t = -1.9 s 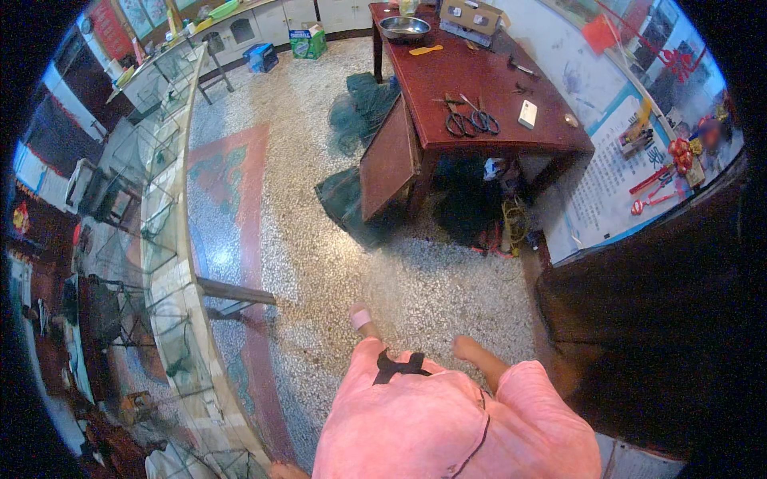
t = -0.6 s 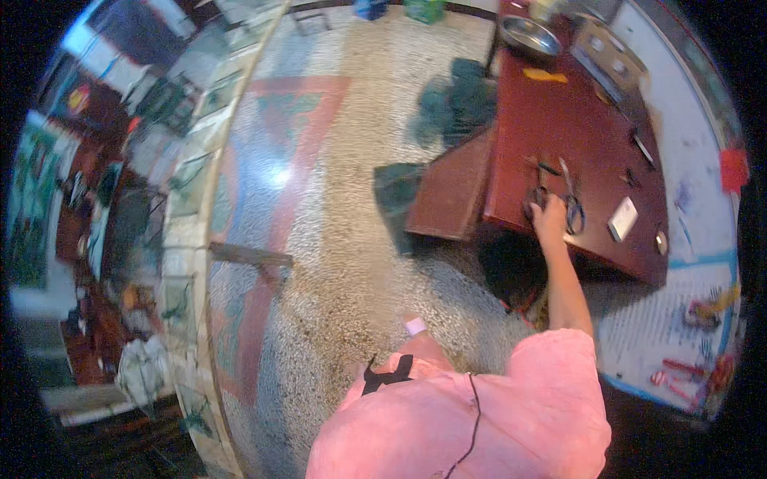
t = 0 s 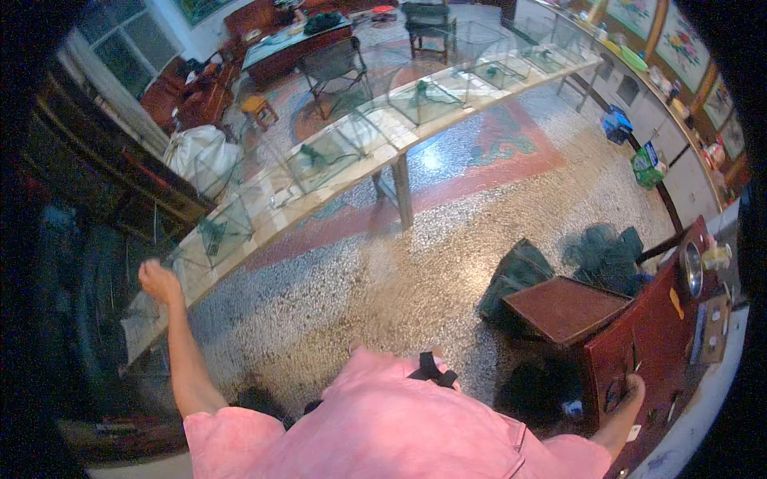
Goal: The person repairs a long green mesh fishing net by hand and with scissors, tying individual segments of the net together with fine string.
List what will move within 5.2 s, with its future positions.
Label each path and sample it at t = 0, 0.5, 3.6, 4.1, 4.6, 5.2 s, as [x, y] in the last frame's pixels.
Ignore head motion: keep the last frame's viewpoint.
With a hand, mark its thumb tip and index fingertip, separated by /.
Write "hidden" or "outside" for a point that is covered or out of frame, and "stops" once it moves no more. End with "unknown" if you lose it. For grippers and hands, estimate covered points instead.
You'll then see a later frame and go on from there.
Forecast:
black-handled scissors: [624, 383] [559, 368] [127, 296] [124, 295] [161, 319] [313, 351]
left hand: [153, 263]/[153, 264] [103, 237]/[110, 229] unknown
right hand: [633, 372]/[631, 371] [554, 365]/[555, 366] [135, 273]/[145, 305] [134, 272]/[139, 298] [173, 327]/[177, 320] [314, 361]/[333, 357]

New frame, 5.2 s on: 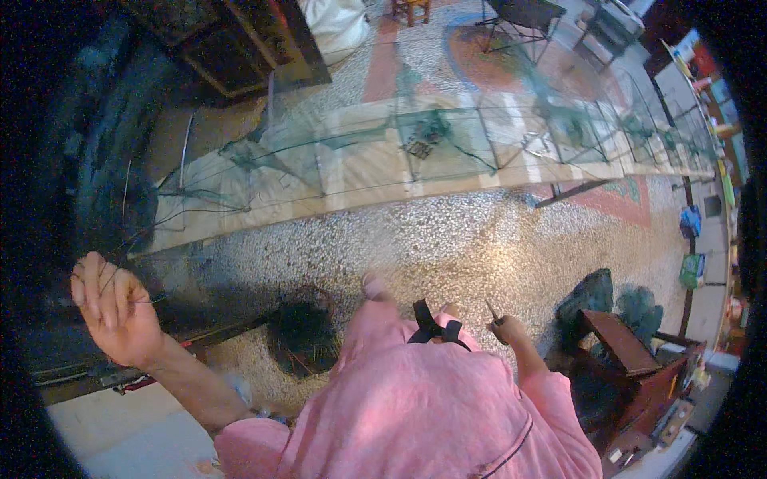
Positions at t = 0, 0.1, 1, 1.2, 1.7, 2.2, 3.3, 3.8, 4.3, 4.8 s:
black-handled scissors: [496, 319] [503, 328] [525, 401] [546, 394] [589, 397] [636, 421] [628, 430] [645, 420] hidden hidden
fine dark string: [110, 275] [136, 282] [647, 306] [667, 333] [692, 379] [702, 405] hidden hidden hidden hidden
left hand: [76, 277]/[84, 298] [94, 285]/[104, 307] [659, 281]/[649, 292] [683, 289]/[676, 298] [717, 336]/[711, 340] unknown
right hand: [487, 328]/[500, 327] [493, 332]/[503, 331] [518, 400]/[517, 402] [536, 391]/[535, 394] [584, 388]/[581, 394] [631, 413]/[629, 416] [620, 431]/[623, 437] [648, 384]/[652, 381] [618, 317]/[620, 305] [585, 267]/[582, 256]

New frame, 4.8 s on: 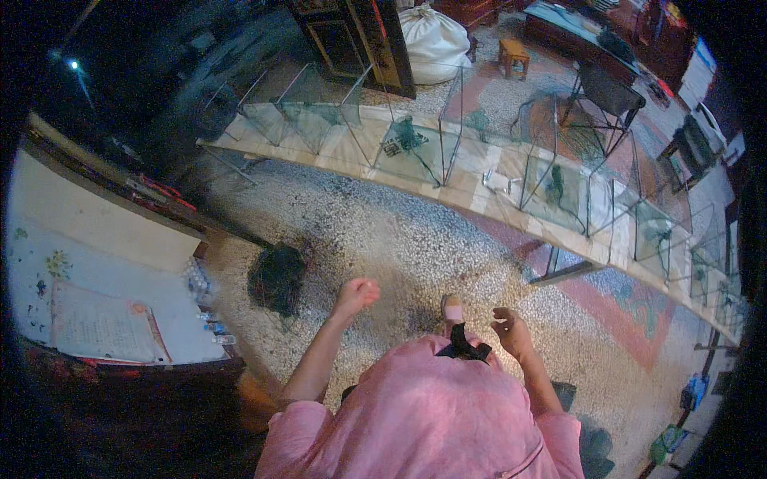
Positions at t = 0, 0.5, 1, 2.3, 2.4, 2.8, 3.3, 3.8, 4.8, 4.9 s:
fine dark string: hidden hidden [379, 168] [395, 127] [396, 127] [399, 126] stops
long green mesh fishing net: [485, 156] [485, 156] [485, 156] [446, 160] [446, 163] [448, 167] [449, 166] [454, 168] stops
left hand: [369, 283]/[375, 283] [387, 229]/[393, 231] [394, 150]/[395, 150] [394, 129]/[393, 129] [392, 128]/[391, 127] [384, 128]/[382, 125] stops
right hand: [496, 324]/[498, 311] [489, 269]/[488, 259] [465, 197]/[464, 185] [421, 132]/[408, 126] [421, 133]/[413, 126] [424, 135]/[429, 130] [430, 131]/[435, 129] stops

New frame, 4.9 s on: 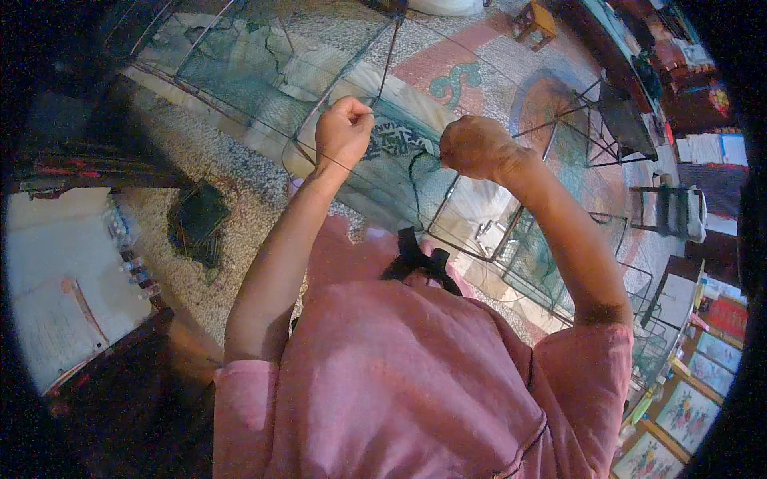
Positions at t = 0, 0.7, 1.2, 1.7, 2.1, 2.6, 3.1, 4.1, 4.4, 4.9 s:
fine dark string: [401, 129] [427, 146] [458, 160] [460, 158] [448, 142] [434, 144] [433, 145] [424, 147] [428, 145] [441, 107]
long green mesh fishing net: [449, 180] [453, 179] [465, 173] [464, 167] [459, 171] [455, 174] stops
left hand: [370, 114]/[367, 112] [433, 155]/[428, 152] [430, 147]/[428, 149] [430, 147]/[426, 148] [429, 147]/[427, 145] [424, 144]/[422, 142] [426, 144]/[425, 143] [425, 157]/[421, 156] [424, 151]/[421, 153] [414, 98]/[424, 89]
right hand: [449, 161]/[457, 153] [440, 145]/[451, 144] [550, 222]/[553, 209] [609, 236]/[610, 230] [660, 127]/[653, 122] [448, 140]/[451, 142] [446, 151]/[445, 145] [428, 151]/[431, 126] [447, 142]/[440, 136] [467, 144]/[455, 138]

